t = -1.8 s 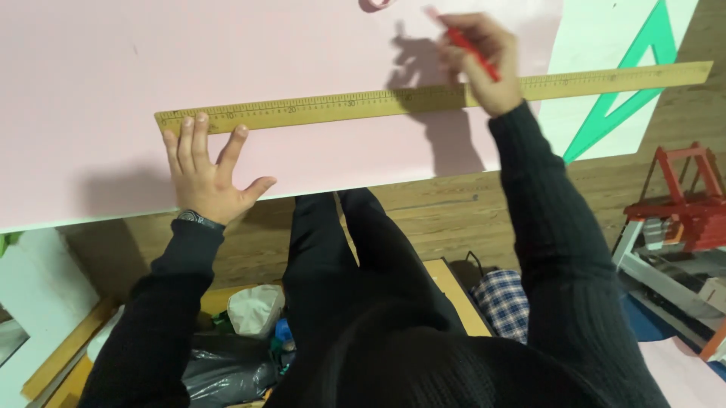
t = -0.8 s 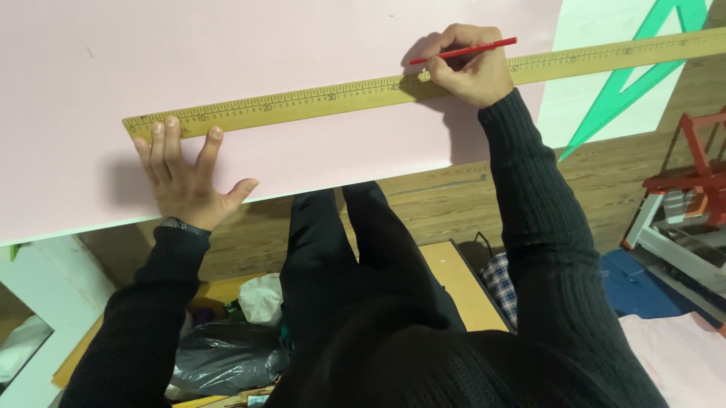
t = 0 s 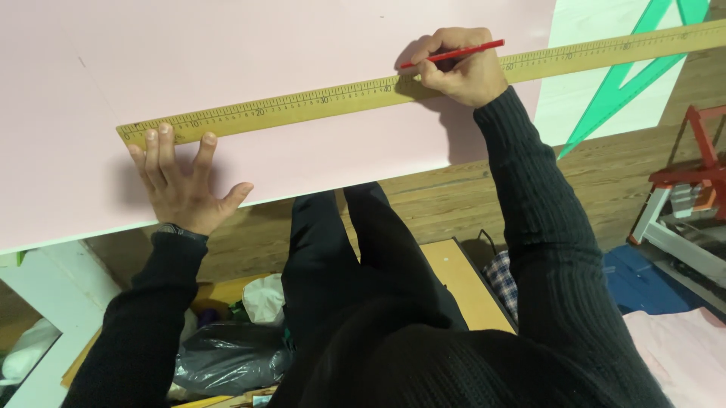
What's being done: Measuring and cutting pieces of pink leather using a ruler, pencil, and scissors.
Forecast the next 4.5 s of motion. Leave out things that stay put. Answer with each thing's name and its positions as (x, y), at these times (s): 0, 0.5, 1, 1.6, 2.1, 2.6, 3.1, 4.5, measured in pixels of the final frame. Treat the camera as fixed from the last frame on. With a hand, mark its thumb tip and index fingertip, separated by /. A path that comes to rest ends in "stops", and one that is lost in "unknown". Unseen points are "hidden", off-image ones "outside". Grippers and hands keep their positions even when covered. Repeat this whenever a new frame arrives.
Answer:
long wooden ruler: (437, 83) (440, 82) (424, 76) (371, 63) (358, 54) (373, 58) (395, 56) (419, 47)
red pencil: (454, 53) (457, 50) (454, 52) (450, 53) (440, 45) (442, 36) (431, 16) (462, 23)
left hand: (250, 185)/(209, 136) (253, 183)/(213, 134) (249, 180)/(207, 136) (232, 179)/(180, 119) (230, 163)/(172, 103) (227, 164)/(172, 112) (241, 150)/(183, 94) (241, 134)/(193, 82)
right hand: (420, 59)/(420, 63) (427, 61)/(425, 61) outside (444, 57)/(430, 45) (428, 46)/(421, 39) (421, 35)/(419, 24) (407, 13)/(401, 12) (447, 14)/outside

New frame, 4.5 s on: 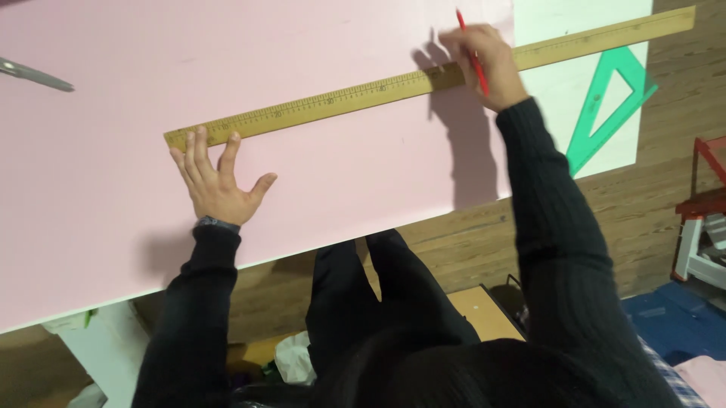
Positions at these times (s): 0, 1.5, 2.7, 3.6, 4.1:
long wooden ruler: (433, 78) (425, 249) (426, 238) (424, 238) (410, 208)
red pencil: (472, 52) (427, 269) (425, 268) (427, 267) (432, 51)
left hand: (277, 175)/(235, 134) (376, 99)/(373, 21) (364, 103)/(365, 24) (369, 104)/(368, 27) (375, 111)/(371, 35)
right hand: (456, 46)/(448, 32) (408, 258)/(429, 247) (402, 260)/(424, 248) (404, 261)/(424, 248) (424, 33)/(421, 26)

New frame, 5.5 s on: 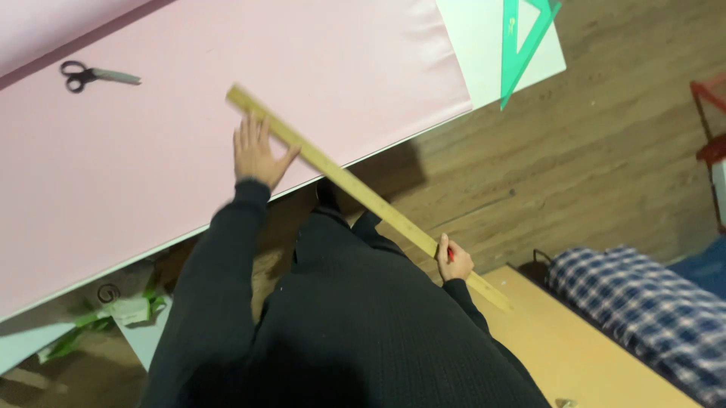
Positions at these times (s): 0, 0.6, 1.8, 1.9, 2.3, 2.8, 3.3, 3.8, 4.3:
long wooden ruler: (369, 199) (350, 202) (200, 21) (207, 19) stops
red pencil: (450, 253) (439, 169) (348, 179) (344, 175) (334, 179) (301, 43) hidden hidden hidden
black-handled scissors: (96, 76) (96, 76) (96, 76) (102, 41) (110, 43) (185, 128) (411, 72) (663, 72) outside
left hand: (300, 148)/(263, 114) (259, 238)/(215, 238) (121, 38)/(107, 32) (144, 49)/(138, 37) (158, 62)/(155, 50) (227, 132)/(222, 122) (420, 91)/(430, 78) (663, 27)/(650, 80) outside/(705, 47)
right hand: (444, 236)/(445, 241) (421, 161)/(431, 166) (334, 172)/(346, 164) (331, 173)/(347, 161) (332, 161)/(344, 155) (295, 53)/(299, 83) (429, 123)/(422, 113) (602, 141)/(598, 123) outside/(695, 99)

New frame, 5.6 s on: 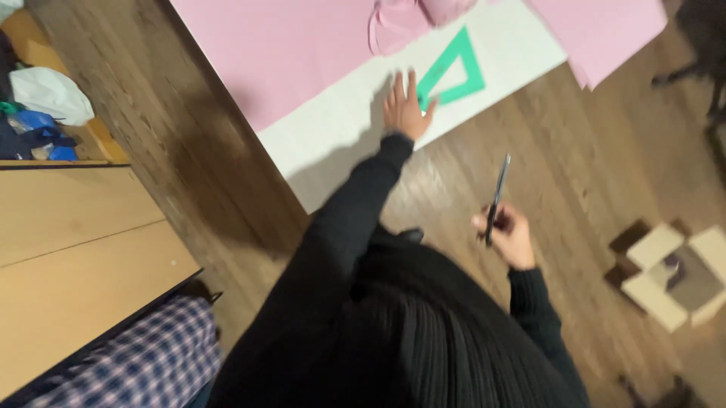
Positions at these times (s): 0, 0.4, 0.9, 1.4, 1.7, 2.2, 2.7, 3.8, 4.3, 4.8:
black-handled scissors: (497, 202) (494, 207) (437, 185) (414, 140) (422, 137) (424, 140) (427, 144) (429, 128) (426, 111) (426, 101)
green set square: (453, 77) (467, 134) stops
thin pink leather strip: (395, 25) (430, 38) (435, 92) stops
left hand: (435, 100)/(410, 69) (458, 40)/(452, 36) (419, 149)/(416, 125) (274, 144)/(235, 151) (270, 137)/(239, 138) (275, 134)/(244, 136) (327, 133)/(303, 120) (422, 145)/(415, 111) (422, 143)/(418, 113) (427, 151)/(419, 124)
right hand: (477, 221)/(484, 215) (474, 225)/(485, 221) (436, 206)/(435, 207) (407, 161)/(414, 169) (413, 157)/(423, 165) (413, 158)/(426, 164) (417, 161)/(428, 166) (415, 148)/(427, 152) (411, 129)/(423, 135) (411, 120)/(425, 127)

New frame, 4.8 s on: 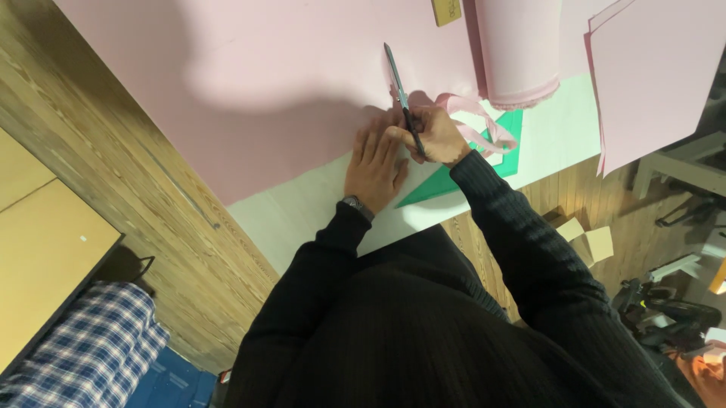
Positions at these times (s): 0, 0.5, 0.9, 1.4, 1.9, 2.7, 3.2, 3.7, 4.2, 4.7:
black-handled scissors: (403, 100) (401, 71) (395, 48) (382, 4) outside outside outside outside outside outside
left hand: (405, 161)/(394, 129) (409, 159)/(400, 125) (409, 157)/(402, 121) (409, 150)/(401, 118) (409, 147)/(402, 114) (387, 135)/(376, 100) (343, 90)/(346, 41) (301, 84)/(331, 43) (296, 94)/(328, 47) outside
right hand: (390, 132)/(405, 137) (390, 104)/(403, 112) (383, 84)/(401, 92) (366, 39)/(386, 49) outside/(374, 17) outside outside outside outside outside

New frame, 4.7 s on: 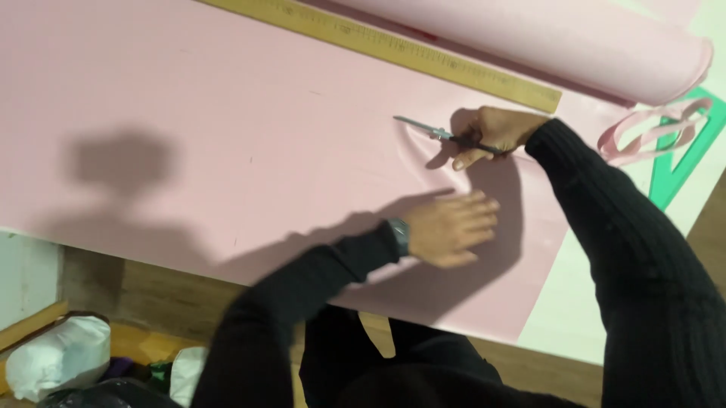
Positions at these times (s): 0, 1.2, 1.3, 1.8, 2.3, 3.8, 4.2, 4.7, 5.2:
black-handled scissors: (447, 136) (459, 134) (459, 138) (453, 136) (445, 129) (426, 122) (415, 120) (400, 115) (385, 108)
left hand: (472, 259)/(488, 231) (451, 262)/(486, 220) (453, 263)/(488, 220) (457, 265)/(490, 223) (465, 271)/(501, 223) (474, 271)/(509, 226) (476, 271)/(509, 229) stops
right hand: (455, 170)/(466, 159) (466, 170)/(467, 152) (467, 172)/(468, 154) (466, 163)/(463, 148) (455, 164)/(462, 147) (432, 156)/(440, 140) (423, 152)/(433, 137) (406, 151)/(425, 139) (389, 144)/(410, 132)

